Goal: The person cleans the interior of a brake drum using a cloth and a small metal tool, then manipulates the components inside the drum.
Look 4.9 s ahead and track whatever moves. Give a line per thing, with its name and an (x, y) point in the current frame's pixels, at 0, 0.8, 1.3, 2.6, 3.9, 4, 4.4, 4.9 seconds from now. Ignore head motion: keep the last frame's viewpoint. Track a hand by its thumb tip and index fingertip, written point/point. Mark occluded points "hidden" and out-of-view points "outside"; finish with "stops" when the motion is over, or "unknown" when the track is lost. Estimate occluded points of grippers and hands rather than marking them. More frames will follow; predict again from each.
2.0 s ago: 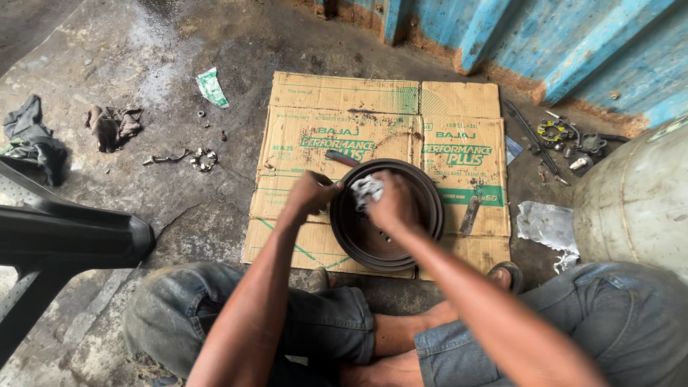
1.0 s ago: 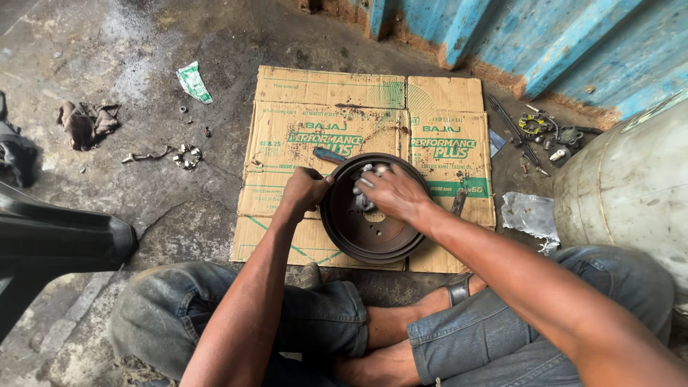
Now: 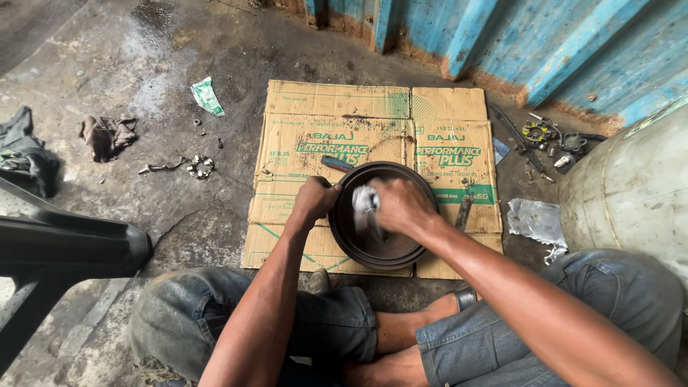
grey-white cloth rag: (367, 206) (394, 176) (380, 176) (313, 225) (318, 234) stops
flat metal scraper strip: (463, 212) hidden hidden (468, 218) (406, 159) (394, 161) (383, 161) (374, 166)
left hand: (339, 186)/(329, 196) (338, 185)/(328, 196) (360, 167)/(359, 172) (334, 197)/(325, 198) (344, 193)/(340, 209) stops
right hand: (391, 213)/(377, 193) (416, 186)/(399, 170) (390, 188)/(381, 177) (462, 212)/(472, 203) (407, 157)/(403, 153) (390, 162)/(389, 158) (374, 167)/(376, 170) (366, 173)/(368, 176)

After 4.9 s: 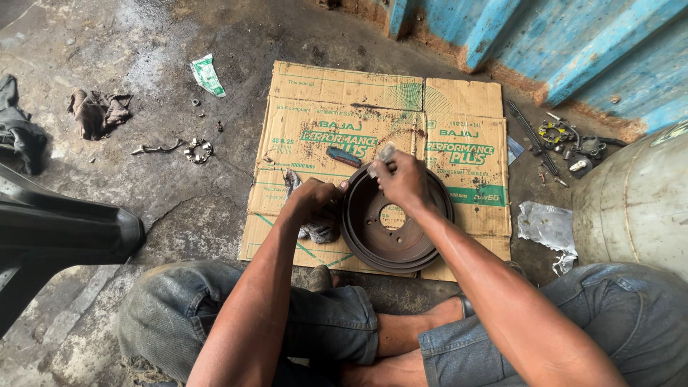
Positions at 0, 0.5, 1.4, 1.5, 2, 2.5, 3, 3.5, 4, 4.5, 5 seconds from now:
flat metal scraper strip: (382, 160) (368, 168) (358, 175) (350, 199) (350, 211) (361, 242) (396, 254) (453, 182) (454, 197) (458, 195) (444, 219)
right hand: (372, 167)/(374, 170) (364, 174)/(366, 176) (352, 192)/(356, 194) (349, 203)/(354, 201) (350, 229)/(355, 219) (367, 252)/(362, 233) (405, 248)/(391, 252) (448, 194)/(448, 190) (448, 215)/(449, 206) (450, 219)/(452, 209) (444, 230)/(446, 217)

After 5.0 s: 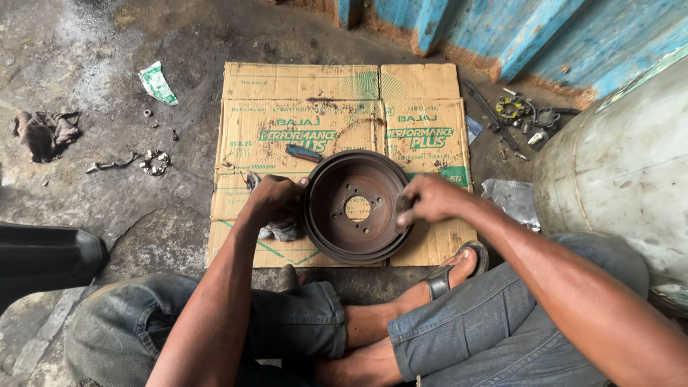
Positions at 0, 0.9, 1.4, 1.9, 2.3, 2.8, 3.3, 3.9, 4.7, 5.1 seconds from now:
flat metal scraper strip: (403, 206) (400, 211) (410, 199) (407, 203) (420, 173) (411, 160) (413, 168) (412, 160) (406, 173) (406, 182)
left hand: (306, 177)/(303, 197) (305, 179)/(303, 196) (305, 179)/(303, 196) (307, 179)/(304, 195) (306, 176)/(303, 194) (306, 176)/(303, 192) (305, 178)/(303, 194) (312, 174)/(307, 183) stops
right hand: (404, 217)/(406, 204) (401, 223)/(403, 212) (402, 223)/(407, 211) (402, 225)/(406, 213) (411, 188)/(417, 179) (401, 173)/(403, 164) (407, 183)/(409, 172) (403, 169)/(413, 168) (407, 173)/(411, 177) (409, 178)/(415, 193)

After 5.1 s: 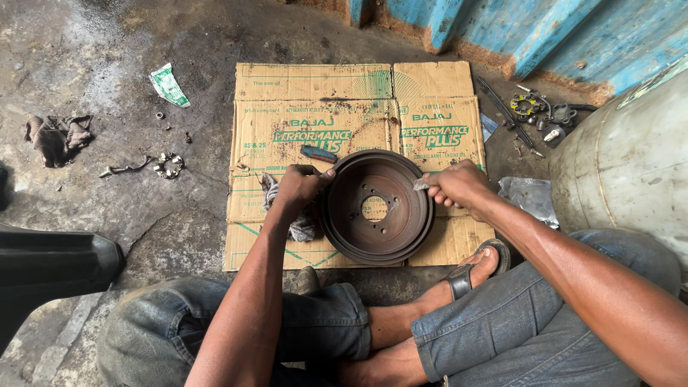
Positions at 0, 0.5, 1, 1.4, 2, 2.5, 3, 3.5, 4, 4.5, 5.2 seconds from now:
flat metal scraper strip: (424, 184) (427, 186) (428, 188) (426, 189) (425, 190) (414, 174) (421, 181) (407, 173) (418, 179) (416, 179) (424, 181)
right hand: (426, 180)/(433, 194) (432, 184)/(442, 206) (430, 181)/(442, 204) (430, 183)/(442, 206) (427, 182)/(447, 209) (420, 171)/(439, 194) (422, 175)/(431, 189) (400, 172)/(428, 188) (422, 176)/(428, 186) (426, 176)/(418, 171) (418, 187)/(418, 168)

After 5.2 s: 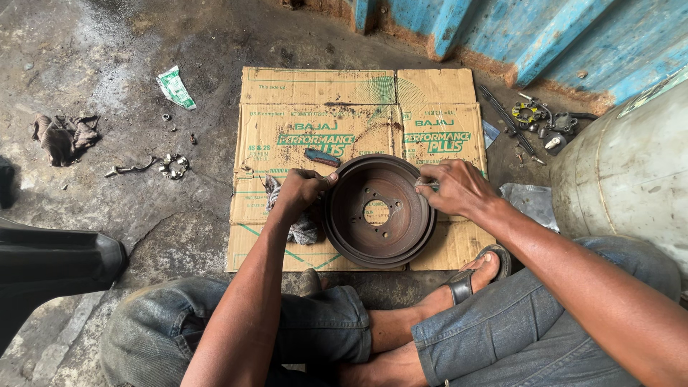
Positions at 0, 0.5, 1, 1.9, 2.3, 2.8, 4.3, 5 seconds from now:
flat metal scraper strip: (427, 185) (426, 184) (412, 172) (402, 167) (400, 163) (402, 162) (363, 161) (360, 164)
right hand: (421, 190)/(421, 172) (420, 186)/(422, 175) (411, 176)/(410, 168) (403, 175)/(401, 163) (403, 170)/(406, 169) (397, 170)/(407, 171) (364, 170)/(369, 172) (370, 167)/(362, 169)

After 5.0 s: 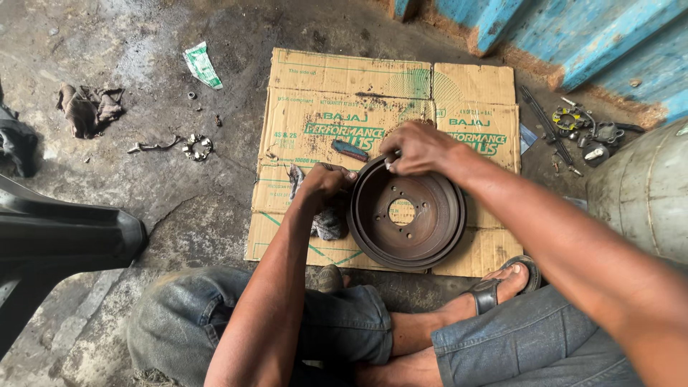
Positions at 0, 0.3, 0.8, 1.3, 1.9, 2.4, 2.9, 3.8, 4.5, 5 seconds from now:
flat metal scraper strip: (391, 159) (394, 158) (386, 178) (378, 201) (365, 186) (375, 216) (364, 220) (391, 254) (452, 240) (437, 260)
left hand: (355, 174)/(354, 181) (354, 175)/(353, 181) (343, 186)/(348, 184) (354, 178)/(353, 187) (350, 190)/(350, 191) (355, 186)/(347, 192) (357, 184)/(349, 195) stops
right hand: (402, 163)/(393, 165) (398, 164)/(391, 162) (386, 190)/(355, 189) (381, 213)/(377, 209) (359, 201)/(361, 200) (368, 232)/(379, 223) (367, 232)/(379, 229) (413, 254)/(390, 257) (454, 246)/(438, 248) (456, 258)/(424, 259)

